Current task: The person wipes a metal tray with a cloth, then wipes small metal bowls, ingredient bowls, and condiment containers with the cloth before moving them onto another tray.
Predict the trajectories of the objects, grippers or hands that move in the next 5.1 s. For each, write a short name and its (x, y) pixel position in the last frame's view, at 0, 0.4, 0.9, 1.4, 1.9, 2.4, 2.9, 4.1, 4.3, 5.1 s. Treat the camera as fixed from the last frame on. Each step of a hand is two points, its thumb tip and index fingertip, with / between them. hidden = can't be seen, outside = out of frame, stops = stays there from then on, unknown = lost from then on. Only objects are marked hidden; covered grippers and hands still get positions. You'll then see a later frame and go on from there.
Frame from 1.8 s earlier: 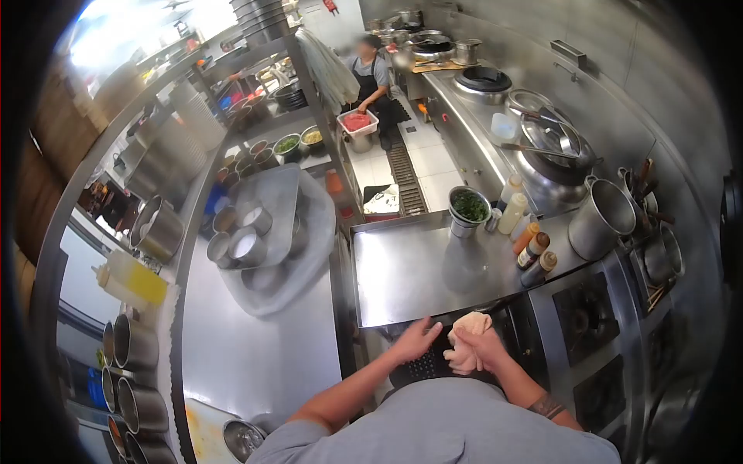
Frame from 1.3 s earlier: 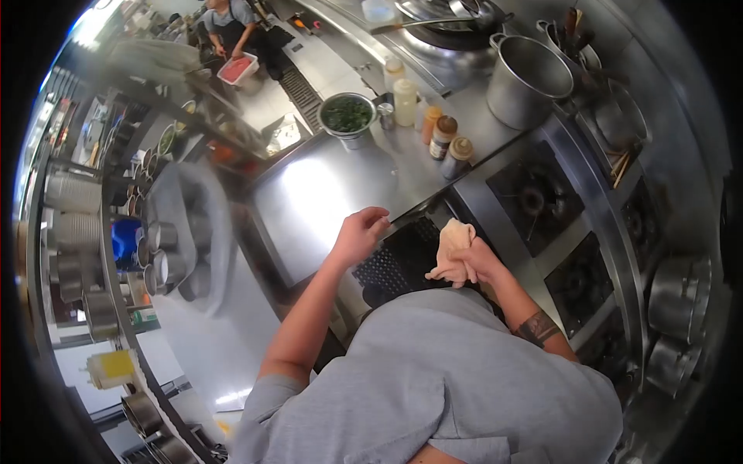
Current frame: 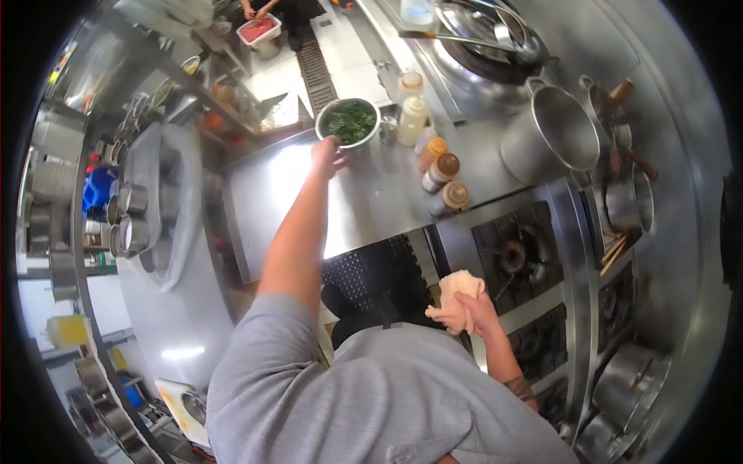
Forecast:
peach cloth: (456, 300) (449, 306) (433, 264) (338, 246) (334, 259) (334, 266) (353, 272) (439, 290) (421, 263) (136, 337)
metal bowl of chopped greens: (349, 124) (343, 135) (291, 222) (245, 198) (123, 139) (129, 132) stops
translucent squeeze bottle with a little dark sauce: (409, 90) (409, 90) (409, 90) (409, 90) (409, 90) (409, 90) (409, 90) (384, 61) (317, 65) (156, 350)
left hand: (339, 140)/(340, 142) (330, 155)/(329, 155) (289, 241)/(277, 229) (242, 224)/(235, 208) (130, 157)/(126, 155) (134, 143)/(133, 143) (203, 145)/(207, 138) (398, 59)/(377, 50) (335, 69)/(312, 48) (170, 377)/(145, 338)
right hand: (456, 296)/(456, 289) (451, 300)/(452, 288) (429, 258)/(426, 250) (333, 244)/(334, 231) (329, 259)/(337, 251) (329, 271)/(338, 263) (349, 270)/(358, 266) (443, 297)/(442, 286) (445, 283)/(424, 245) (141, 352)/(141, 333)

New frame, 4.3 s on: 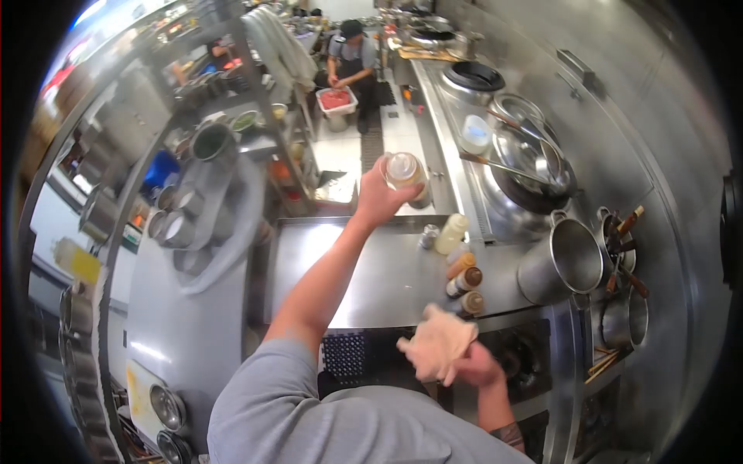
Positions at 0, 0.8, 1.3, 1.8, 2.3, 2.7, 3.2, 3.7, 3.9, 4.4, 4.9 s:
peach cloth: (438, 345) (174, 316) (218, 305) (206, 345) (224, 363) (239, 348) (324, 341) (333, 322) (335, 327) (348, 343) (373, 347)
translucent squeeze bottle with a little dark sauce: (405, 176) (178, 338) (175, 320) (190, 350) (195, 367) (188, 346) (165, 262) hidden hidden hidden hidden
left hand: (419, 186)/(405, 162) (188, 363)/(177, 321) (191, 348)/(173, 304) (198, 356)/(174, 344) (203, 372)/(183, 357) (192, 348)/(179, 332) (168, 266)/(154, 245) (143, 258)/(129, 256) (143, 229)/(131, 227) (152, 196)/(146, 195) (159, 183)/(157, 183)
right hand: (453, 362)/(442, 333) (172, 330)/(178, 315) (211, 327)/(210, 294) (196, 343)/(201, 342) (214, 365)/(211, 349) (225, 339)/(234, 337) (318, 321)/(315, 326) (334, 311)/(335, 317) (335, 319)/(341, 325) (352, 333)/(362, 342) (390, 337)/(385, 337)

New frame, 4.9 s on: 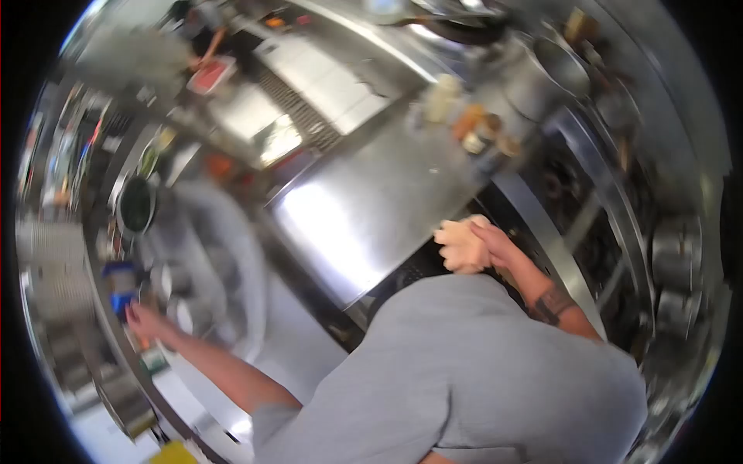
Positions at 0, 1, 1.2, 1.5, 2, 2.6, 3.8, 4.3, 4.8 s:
peach cloth: (462, 245) (555, 240) (552, 236) (542, 225) (488, 222) (440, 270) (487, 236) (557, 184) (529, 162)
pale yellow squeeze bottle: (441, 99) (444, 101) (446, 94) (429, 97) (174, 276) (122, 267) hidden hidden hidden
dark sauce squeeze bottle with tan cap: (497, 154) (497, 154) (497, 154) (497, 154) (497, 154) (497, 154) (497, 154) (498, 153) (493, 191)
left hand: (131, 300)/(129, 302) (460, 90)/(429, 76) (459, 93)/(434, 77) (439, 100)/(406, 83) (177, 270)/(137, 265) (126, 264)/(106, 257) (380, 213)/(369, 198) (518, 156)/(499, 143) (526, 208)/(503, 165)
right hand: (471, 224)/(463, 228) (559, 228)/(549, 226) (556, 222)/(546, 221) (543, 212)/(533, 214) (484, 209)/(470, 218) (440, 261)/(435, 263) (500, 230)/(482, 228) (567, 195)/(552, 184) (538, 179)/(512, 161)

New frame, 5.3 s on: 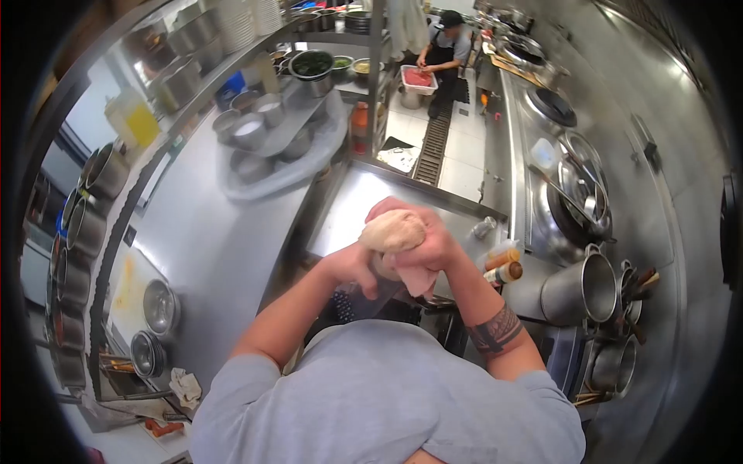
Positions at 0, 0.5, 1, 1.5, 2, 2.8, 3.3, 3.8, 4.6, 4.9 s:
peach cloth: (398, 240) (279, 195) (288, 175) (347, 259) (419, 314) (524, 317) (519, 255) (438, 195) (447, 277) (484, 303)
dark sauce squeeze bottle with tan cap: (377, 278) (294, 243) (294, 205) (275, 105) (266, 109) hidden hidden (268, 111) stops
brown sauce bottle with label: (504, 274) (504, 274) (504, 274) (504, 274) (504, 274) (504, 274) (493, 263) (392, 168) (288, 97) (287, 96)
left hand: (371, 297)/(405, 262) (268, 250)/(304, 225) (275, 206)/(297, 181) (279, 105)/(264, 87) (273, 96)/(257, 82) (511, 284)/(505, 259) (507, 277)/(510, 257) (404, 173)/(398, 143) (302, 78)/(286, 64) (461, 218)/(465, 206)
right hand: (388, 266)/(370, 234) (265, 212)/(266, 191) (280, 157)/(285, 153) (354, 233)/(357, 239) (466, 303)/(435, 285) (547, 322)/(530, 304) (513, 248)/(513, 238) (446, 183)/(444, 181) (465, 266)/(459, 264) (517, 303)/(498, 289)

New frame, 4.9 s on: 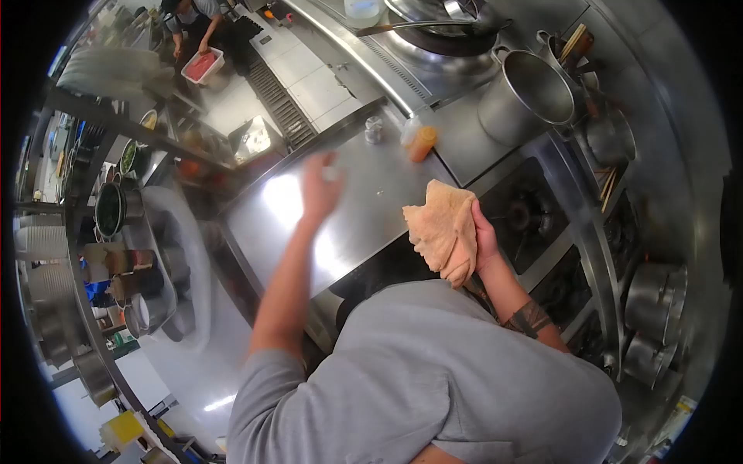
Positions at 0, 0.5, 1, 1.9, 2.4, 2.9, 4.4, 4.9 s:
peach cloth: (443, 230) (491, 231) (418, 228) (327, 274) (345, 260) (419, 255) (364, 278) (365, 288)
orange sauce squeeze bottle: (423, 144) (416, 147) (119, 260) (114, 254) (107, 264) stops
left hand: (341, 170)/(331, 156) (423, 157)/(406, 150) (128, 265)/(115, 267) (103, 245)/(96, 248) (91, 259)/(90, 254) (354, 159)/(346, 138) (94, 231)/(95, 231) (107, 236)/(105, 228)
right hand: (476, 200)/(444, 201) (518, 207)/(486, 207) (423, 192)/(397, 210) (331, 247)/(320, 250) (354, 234)/(342, 241) (436, 233)/(418, 234) (371, 254)/(358, 254) (374, 266)/(358, 267)

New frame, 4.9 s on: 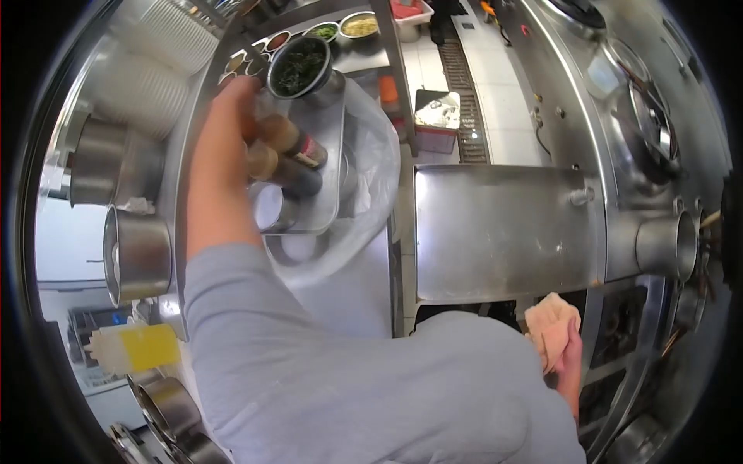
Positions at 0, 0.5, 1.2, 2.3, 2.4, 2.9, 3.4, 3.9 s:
peach cloth: (550, 329) (547, 326) (598, 303) (561, 236) (546, 228) (555, 275) (572, 304) (569, 293)
small metal shaker: (580, 196) (580, 196) (580, 196) (566, 204) (524, 174) (417, 117) (334, 88) (313, 121)
left hand: (254, 93)/(253, 84) (252, 71)/(251, 58) (577, 210)/(579, 183) (588, 236)/(578, 201) (551, 201)/(534, 169) (328, 105)/(307, 93) (346, 102)/(328, 94) (416, 265)/(407, 260)
right hand: (575, 318)/(550, 308) (568, 319)/(553, 311) (618, 297)/(597, 288) (569, 192)/(552, 188) (553, 210)/(535, 211) (566, 257)/(547, 259) (582, 286)/(567, 288) (577, 279)/(571, 283)

